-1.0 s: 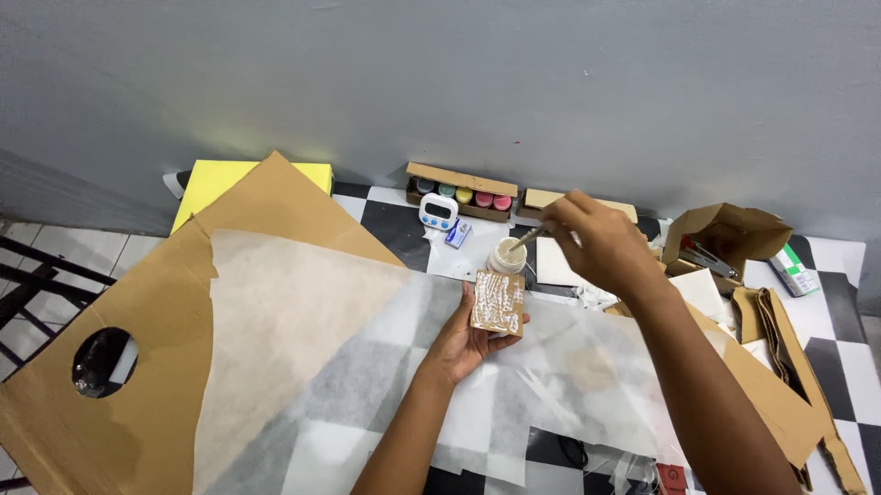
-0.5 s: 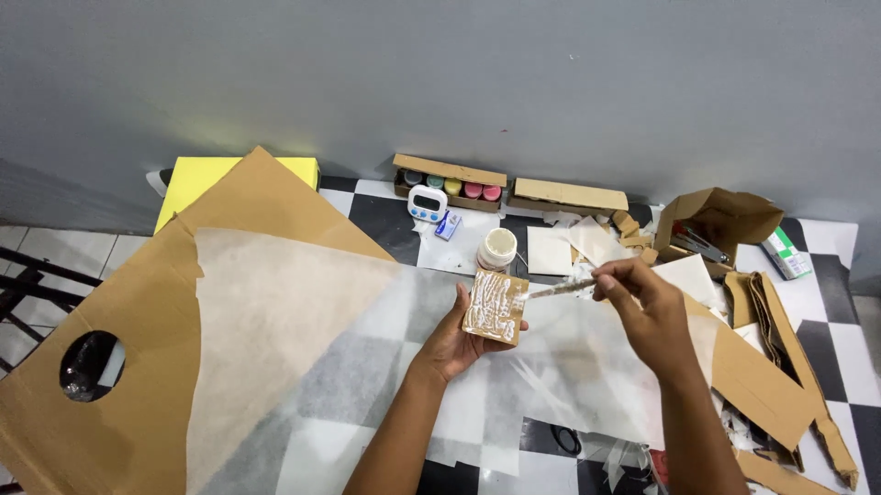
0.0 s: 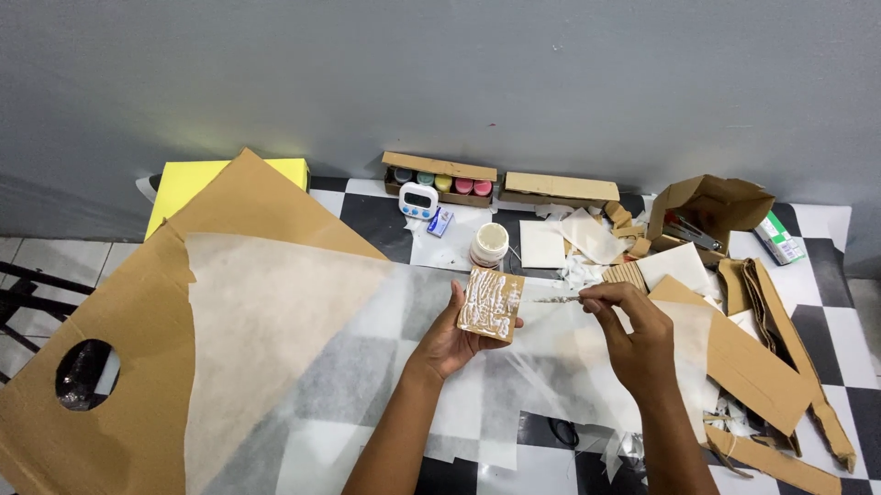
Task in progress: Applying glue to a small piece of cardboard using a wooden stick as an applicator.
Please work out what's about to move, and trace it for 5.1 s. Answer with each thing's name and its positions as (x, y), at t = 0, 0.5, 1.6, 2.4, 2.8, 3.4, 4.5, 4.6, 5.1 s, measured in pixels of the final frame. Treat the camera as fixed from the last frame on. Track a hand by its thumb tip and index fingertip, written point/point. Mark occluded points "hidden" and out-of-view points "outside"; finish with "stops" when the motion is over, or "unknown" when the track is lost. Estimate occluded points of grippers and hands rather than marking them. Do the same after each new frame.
wooden applicator stick: (556, 300) (553, 317) (552, 297) (561, 299) (560, 310) (559, 311) (552, 308) (560, 304) (547, 253)
left hand: (455, 280)/(498, 281) (454, 281)/(501, 284) (459, 279)/(502, 283) (459, 281)/(502, 284) (460, 283)/(507, 286) (463, 284)/(512, 290) (466, 287)/(514, 295) (466, 287)/(515, 294) (464, 283)/(503, 283)
right hand: (592, 299)/(581, 295) (591, 317)/(583, 311) (591, 307)/(583, 304) (596, 313)/(589, 306) (595, 319)/(590, 311) (600, 320)/(596, 311) (593, 319)/(588, 309) (595, 314)/(590, 306) (576, 261)/(573, 256)

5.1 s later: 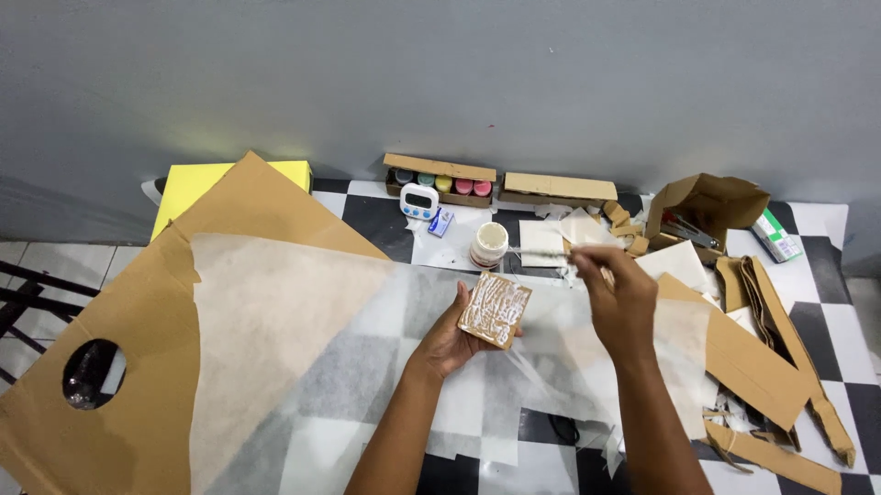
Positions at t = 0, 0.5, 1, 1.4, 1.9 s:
small glue-coated cardboard piece: (496, 309) (487, 304) (479, 298) (511, 312) (537, 376)
wooden applicator stick: (542, 252) (496, 236) stops
left hand: (462, 282)/(501, 282) (455, 277)/(495, 278) (443, 279)/(493, 278) (480, 323)/(523, 285) (507, 405)/(556, 333)
right hand: (570, 258)/(568, 253) (504, 227)/(500, 226) (575, 323)/(572, 303) (566, 380)/(542, 374) (577, 370)/(524, 359)

